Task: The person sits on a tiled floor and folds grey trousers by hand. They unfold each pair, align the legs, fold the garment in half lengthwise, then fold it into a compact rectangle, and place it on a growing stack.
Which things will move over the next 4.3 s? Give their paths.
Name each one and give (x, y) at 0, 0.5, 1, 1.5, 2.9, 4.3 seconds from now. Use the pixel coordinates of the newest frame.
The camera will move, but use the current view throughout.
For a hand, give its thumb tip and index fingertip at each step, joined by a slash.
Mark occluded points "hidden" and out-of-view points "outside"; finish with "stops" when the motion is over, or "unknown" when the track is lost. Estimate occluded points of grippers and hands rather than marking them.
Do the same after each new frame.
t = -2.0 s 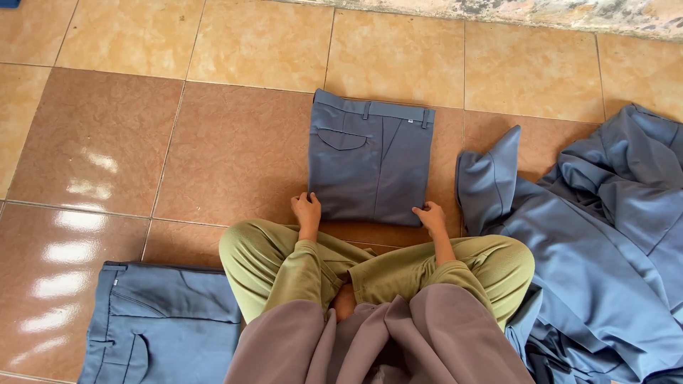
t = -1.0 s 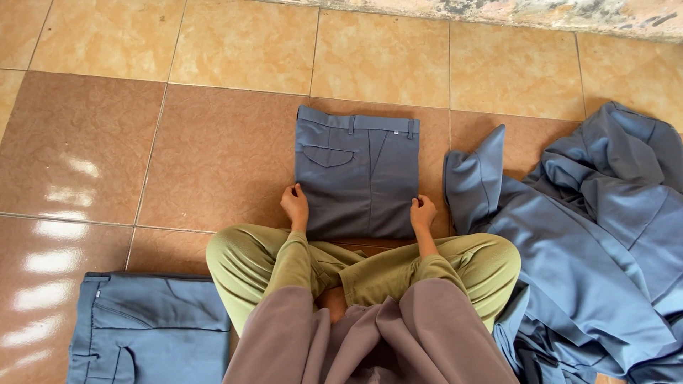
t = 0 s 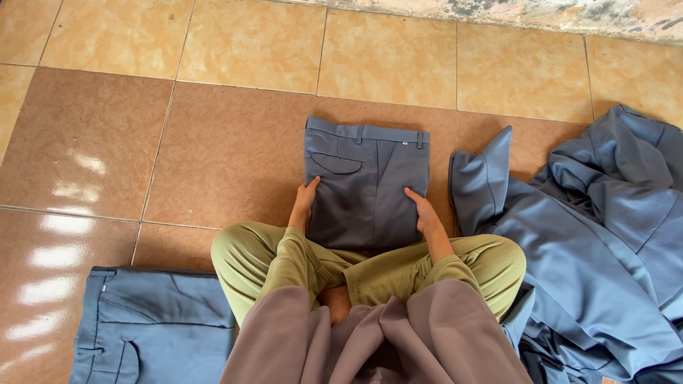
folded grey-blue trousers: (366, 185) (388, 185) (361, 180) (247, 213) (161, 346) (164, 318)
left hand: (322, 175)/(317, 181) (322, 155)/(321, 161) (276, 167)/(288, 166) (131, 267)/(151, 248) outside (148, 366)/outside
right hand: (401, 186)/(408, 188) (444, 179)/(444, 175) (431, 173)/(429, 161) (319, 173)/(309, 155) (213, 292)/(221, 278) (154, 341)/(120, 337)

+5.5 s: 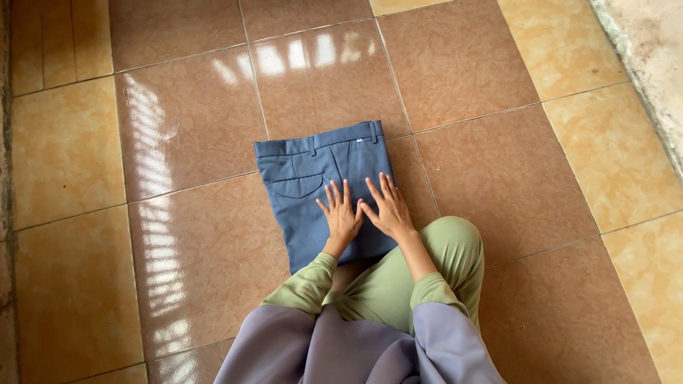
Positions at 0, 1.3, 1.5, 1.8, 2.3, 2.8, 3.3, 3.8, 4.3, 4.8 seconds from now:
left hand: (362, 203)/(345, 181) outside/(669, 358) outside outside outside outside outside outside outside outside
right hand: (361, 205)/(366, 178) outside outside outside outside outside outside outside outside outside

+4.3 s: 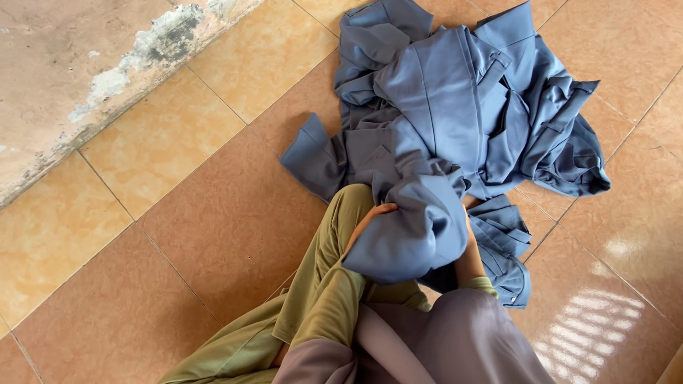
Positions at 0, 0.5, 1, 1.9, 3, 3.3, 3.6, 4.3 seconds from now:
grey-blue trousers: (400, 203) (389, 171) (271, 194) (218, 239) (246, 231) (239, 249) (238, 255) (243, 258)
left hand: (400, 202)/(401, 191) (374, 199)/(362, 183) (227, 250)/(209, 239) (261, 263)/(229, 250) (199, 287)/(204, 276) (173, 320)/(160, 336) (220, 289)/(176, 301) (180, 291)/(192, 318)
right hand: (418, 186)/(428, 173) (398, 186)/(402, 163) (302, 193)/(293, 164) (269, 215)/(274, 209) (281, 202)/(277, 192) (269, 225)/(278, 200) (265, 213)/(285, 187) (268, 219)/(274, 200)

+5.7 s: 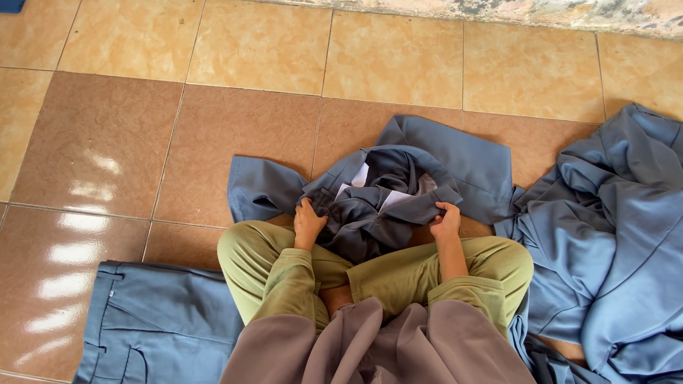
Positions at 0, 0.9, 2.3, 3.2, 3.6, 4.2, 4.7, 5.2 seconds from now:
grey-blue trousers: (371, 201) (371, 197) (369, 194) (369, 194) (372, 176) (358, 183) (341, 171) (347, 164)
left hand: (326, 216)/(309, 202) (298, 192)/(295, 191) (314, 192)/(313, 184) (311, 174)/(315, 188) (327, 136)/(325, 160) (330, 133)/(335, 161) (269, 124)/(295, 138) (232, 110)/(255, 96)
right hand: (435, 204)/(447, 209) (437, 203)/(446, 208) (416, 191)/(428, 195) (431, 180)/(430, 181) (435, 129)/(428, 140) (344, 170)/(358, 130) (349, 205)/(364, 191) (402, 183)/(399, 182)

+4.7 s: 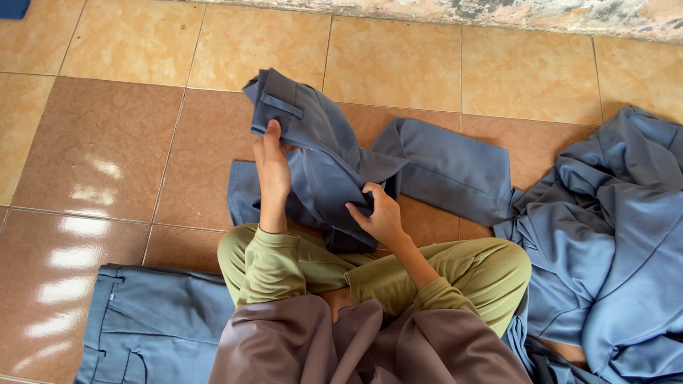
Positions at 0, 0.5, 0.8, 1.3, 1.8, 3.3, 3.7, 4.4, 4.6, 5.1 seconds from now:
grey-blue trousers: (341, 171) (348, 164) (421, 100) (406, 164) (404, 161) (354, 177) (349, 161) (343, 171) (345, 172) (354, 180)
left hand: (271, 125)/(296, 139) (235, 111)/(258, 97) (240, 112)/(242, 90) (233, 166)/(228, 165) (386, 216)/(390, 203) (313, 163)/(318, 176) (257, 151)/(258, 162) (266, 144)/(270, 148) (249, 144)/(248, 148) (245, 154)/(236, 160)
right hand: (349, 205)/(364, 191) (402, 184)/(399, 182) (561, 101)/(600, 85) (415, 210)/(415, 212) (421, 201)/(422, 199) (447, 196)/(458, 185) (512, 150)/(513, 143) (463, 195)/(462, 193) (496, 192)/(496, 187) (497, 193)/(508, 180)

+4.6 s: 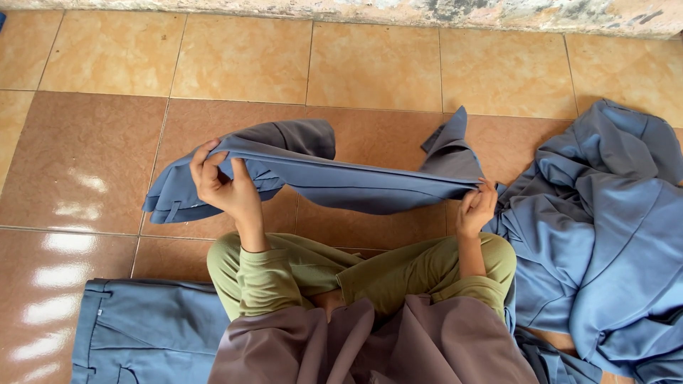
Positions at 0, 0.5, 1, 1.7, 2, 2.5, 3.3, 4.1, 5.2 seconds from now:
grey-blue trousers: (331, 176) (340, 183) (352, 176) (345, 153) (349, 166) (347, 161) (276, 162) (265, 163) (270, 161)
left hand: (233, 153)/(232, 157) (230, 163)/(221, 169) (248, 140)/(246, 139) (244, 189)/(235, 186) (298, 196)/(280, 177) (318, 199)/(318, 179) (314, 217)/(314, 185) (293, 205)/(281, 182) (292, 200)/(292, 196)
right hand: (479, 189)/(479, 184) (480, 190)/(490, 177) (492, 164)/(489, 170) (444, 197)/(441, 194) (433, 212)/(432, 204) (427, 219)/(439, 193) (426, 213)/(441, 189) (414, 212)/(430, 198) (440, 167)/(444, 164)

